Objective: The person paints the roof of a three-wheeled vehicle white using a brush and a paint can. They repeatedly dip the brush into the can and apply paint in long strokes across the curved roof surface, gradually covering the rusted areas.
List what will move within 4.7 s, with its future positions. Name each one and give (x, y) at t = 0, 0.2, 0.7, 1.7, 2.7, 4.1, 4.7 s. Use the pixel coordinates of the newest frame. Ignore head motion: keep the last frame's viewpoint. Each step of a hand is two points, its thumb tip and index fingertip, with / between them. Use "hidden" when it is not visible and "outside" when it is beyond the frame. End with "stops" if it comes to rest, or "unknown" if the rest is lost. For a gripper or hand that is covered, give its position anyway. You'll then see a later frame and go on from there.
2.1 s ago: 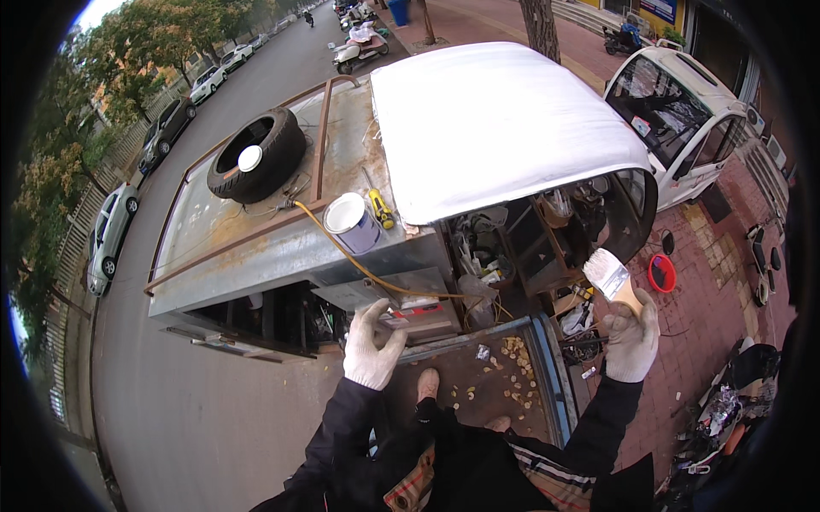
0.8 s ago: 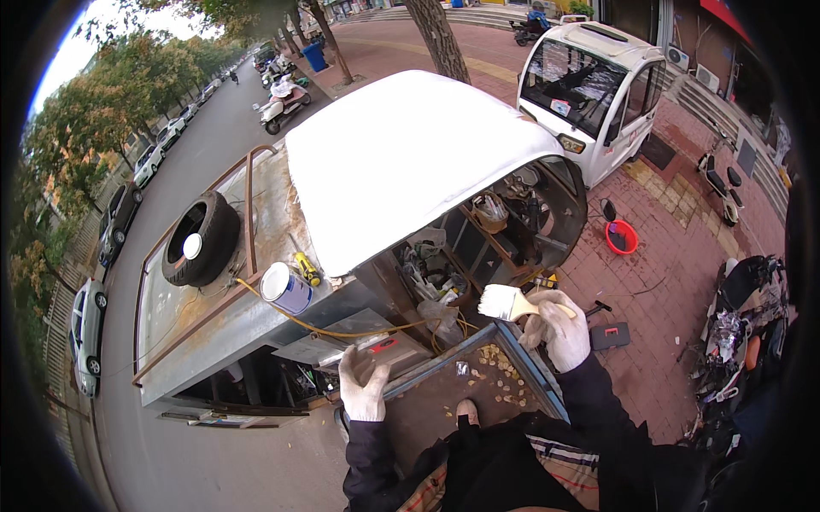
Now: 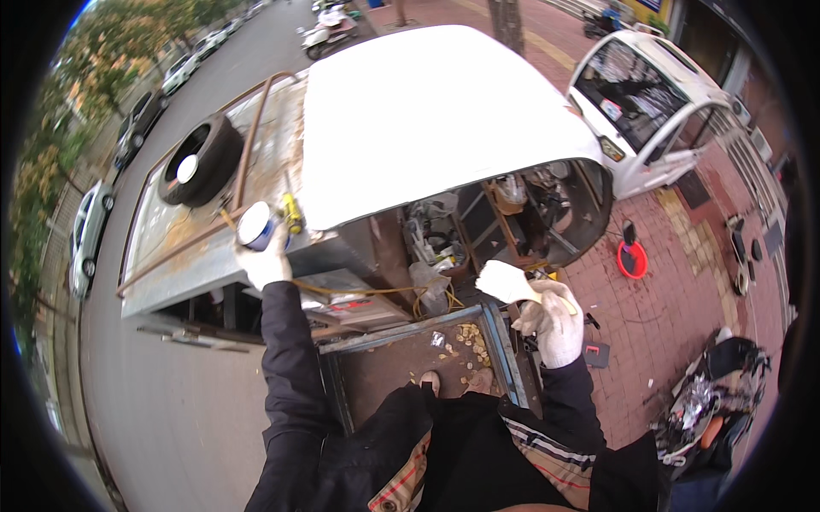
wooden-handled paintbrush: (515, 287) (532, 291) (538, 270) (372, 300) (462, 235) (448, 84) (436, 64)
open can of white paint: (258, 227) (256, 228) (252, 236) (370, 313) (398, 254) (383, 195) (341, 217)
left hand: (284, 225)/(242, 228) (279, 220)/(237, 230) (271, 226)/(228, 238) (404, 330)/(358, 283) (428, 283)/(381, 223) (405, 235)/(367, 181) (371, 245)/(323, 203)
right hand: (549, 293)/(535, 286) (560, 296)/(546, 289) (568, 277)/(553, 271) (358, 296)/(373, 286) (504, 215)/(488, 215) (456, 69)/(465, 79) (445, 71)/(452, 73)

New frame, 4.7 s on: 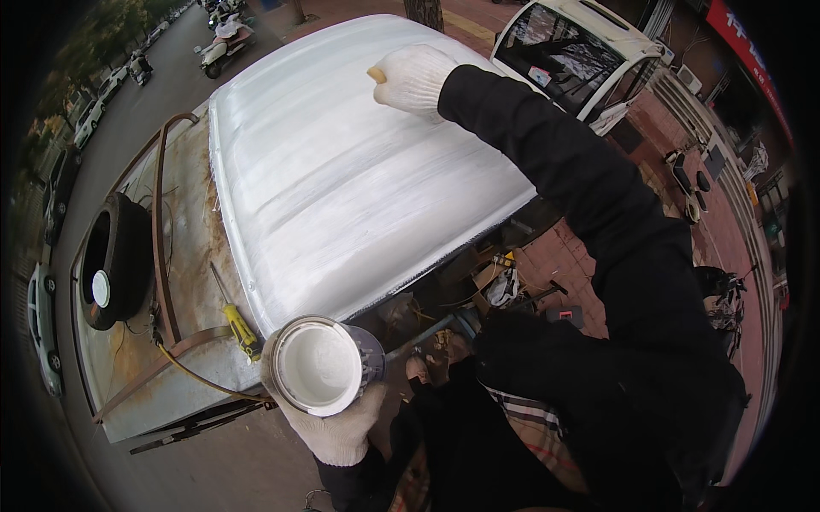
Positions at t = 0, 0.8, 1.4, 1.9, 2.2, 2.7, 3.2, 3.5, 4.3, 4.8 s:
wooden-handled paintbrush: (377, 76) (553, 82) (421, 140) (283, 208) (536, 113) (549, 98) (274, 263) (452, 154) (609, 115) (535, 101)
open can of white paint: (325, 365) (345, 342) (299, 394) (271, 427) (312, 400) (350, 378) (307, 416) (318, 412) (373, 377) (357, 406)
left hand: (373, 378)/(285, 334) (392, 357)/(303, 318) (338, 413)/(264, 363) (307, 441)/(236, 397) (349, 412)/(273, 371) (391, 395)/(310, 352) (349, 428)/(262, 384) (360, 423)/(275, 381) (414, 396)/(330, 352) (400, 419)/(315, 381)
right hand: (393, 85)/(400, 85) (556, 63)/(557, 71) (422, 141)/(435, 138) (287, 223)/(294, 216) (544, 90)/(540, 102) (544, 101)/(546, 101) (283, 271)/(301, 263) (460, 135)/(457, 143) (639, 111)/(621, 106) (541, 94)/(532, 91)

